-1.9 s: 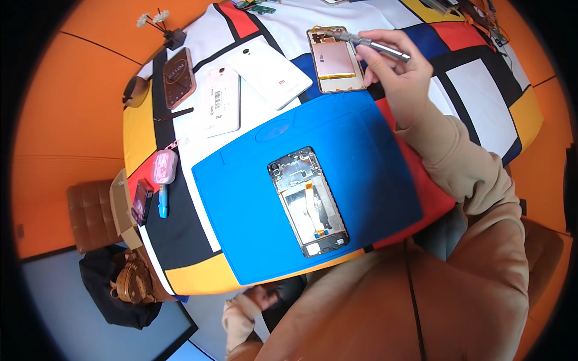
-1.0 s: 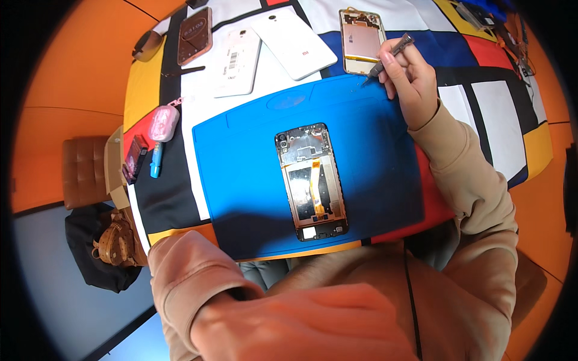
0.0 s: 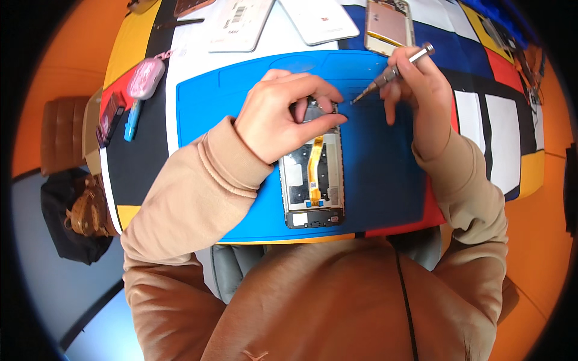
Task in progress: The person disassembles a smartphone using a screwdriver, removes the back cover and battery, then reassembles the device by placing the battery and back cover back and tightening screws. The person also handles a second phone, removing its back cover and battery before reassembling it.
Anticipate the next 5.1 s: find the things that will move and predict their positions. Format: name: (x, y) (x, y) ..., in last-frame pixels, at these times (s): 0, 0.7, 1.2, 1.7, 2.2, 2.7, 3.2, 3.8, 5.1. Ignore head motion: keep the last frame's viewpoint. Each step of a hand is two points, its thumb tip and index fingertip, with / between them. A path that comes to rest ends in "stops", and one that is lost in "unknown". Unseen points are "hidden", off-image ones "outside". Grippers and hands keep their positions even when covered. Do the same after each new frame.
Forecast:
silver precision screwdriver: (393, 73) (393, 94) (394, 107) (396, 106) (402, 151) (384, 221) (380, 217) (375, 218) (378, 212)
left hand: (335, 125)/(333, 109) (335, 130)/(336, 118) (337, 127)/(335, 116) (338, 127)/(335, 117) (335, 105)/(339, 103) stops
right hand: (404, 59)/(387, 64) (401, 88)/(385, 80) (398, 109)/(386, 97) (407, 105)/(390, 96) (412, 152)/(399, 134) (373, 233)/(371, 218) (365, 227)/(364, 213) (363, 227)/(365, 215) (370, 207)/(391, 219)

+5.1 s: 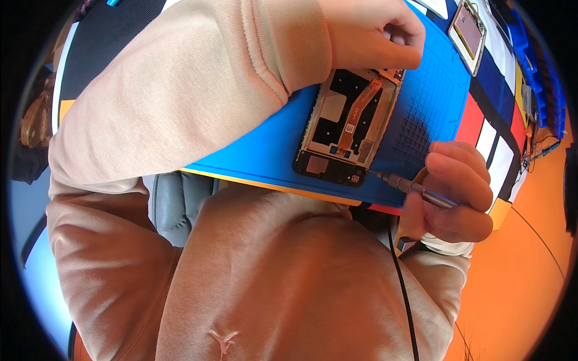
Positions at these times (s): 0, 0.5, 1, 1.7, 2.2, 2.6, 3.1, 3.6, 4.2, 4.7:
silver precision screwdriver: (421, 192) (421, 185) (420, 192) (421, 142) (486, 79) (493, 92) (453, 128) stops
left hand: (414, 59)/(400, 63) (418, 62)/(406, 66) (417, 61)/(405, 63) (397, 56)/(398, 60) (392, 53)/(390, 59) (390, 61)/(397, 61) (379, 110)/(386, 100) stops
right hand: (405, 181)/(442, 206) (409, 170)/(450, 198) (406, 176)/(444, 213) (418, 142)/(437, 121) (494, 81)/(500, 76) (506, 99)/(516, 95) (468, 139)/(490, 135) (467, 135)/(490, 131) (466, 138)/(488, 136) (468, 138)/(487, 137)

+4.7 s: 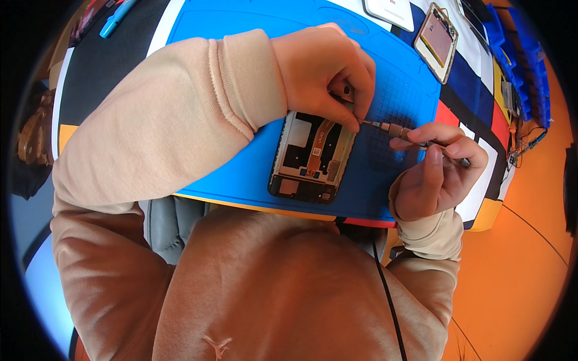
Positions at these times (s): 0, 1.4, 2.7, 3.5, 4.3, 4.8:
silver precision screwdriver: (415, 137) (377, 205) (381, 199) (385, 199) (380, 190) (462, 105)
left hand: (346, 133)/(349, 122) (398, 109)/(350, 110) (396, 110)/(348, 106) (392, 112)/(350, 108) (385, 113)/(363, 106) (355, 101)/(350, 110)
right hand: (433, 147)/(452, 143) (384, 220)/(410, 215) (359, 199)/(402, 204) (369, 196)/(410, 213) (365, 188)/(402, 193) (474, 106)/(486, 104)

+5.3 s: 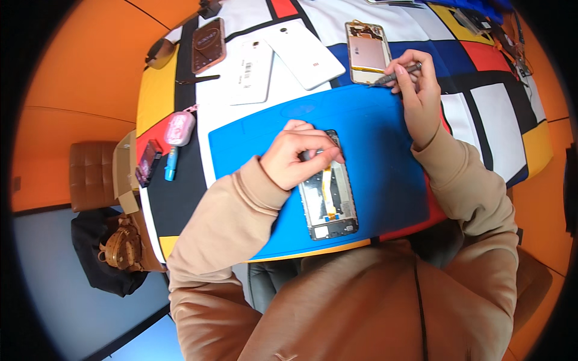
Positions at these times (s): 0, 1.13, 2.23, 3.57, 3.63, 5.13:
silver precision screwdriver: (395, 76) (361, 120) (365, 119) (374, 125) (375, 139) (362, 220)
left hand: (334, 156)/(337, 163) (339, 167)/(332, 160) (338, 163)/(332, 156) (334, 155)/(338, 140) (333, 150)/(337, 141) (327, 144)/(336, 139)
right hand: (398, 66)/(398, 61) (365, 101)/(361, 97) (368, 101)/(364, 97) (377, 101)/(369, 97) (379, 119)/(370, 112) (373, 212)/(368, 212)

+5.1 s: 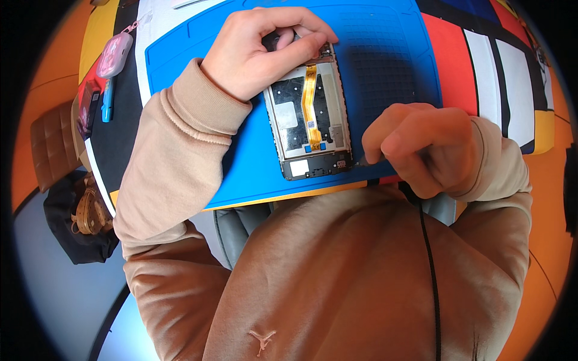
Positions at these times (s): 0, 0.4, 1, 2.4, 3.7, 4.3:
silver precision screwdriver: (370, 159) (371, 161) (380, 152) (374, 163) (378, 175) (377, 170)
left hand: (313, 43)/(326, 41) (316, 43)/(321, 45) (321, 42)/(328, 42) (322, 41)/(331, 41) (321, 51)/(335, 49) (322, 48)/(335, 45)
right hand: (385, 147)/(385, 147) (380, 159)/(386, 136) (380, 142)/(382, 128) (384, 169)/(386, 172) (380, 179)/(381, 180) (379, 172)/(381, 175)

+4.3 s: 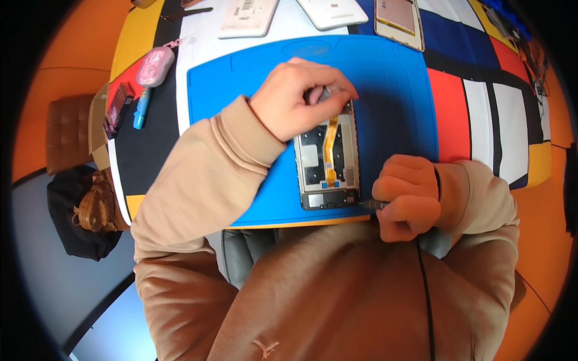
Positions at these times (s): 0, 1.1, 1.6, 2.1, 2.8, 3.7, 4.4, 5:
silver precision screwdriver: (379, 206) (392, 205) (389, 201) (390, 196) (421, 43) (395, 88) (394, 91) (392, 100)
left hand: (343, 100)/(354, 98) (345, 94)/(350, 94) (345, 95)/(350, 94) (346, 92)/(352, 93) (342, 99)/(348, 99) (346, 119)/(348, 108) (345, 120)/(340, 110) (346, 119)/(340, 109)
right hand: (381, 207)/(382, 210) (386, 211)/(389, 211) (381, 208)/(388, 207) (379, 196)/(381, 200) (413, 40)/(426, 32) (390, 88)/(405, 70) (386, 92)/(401, 74) (382, 103)/(403, 86)

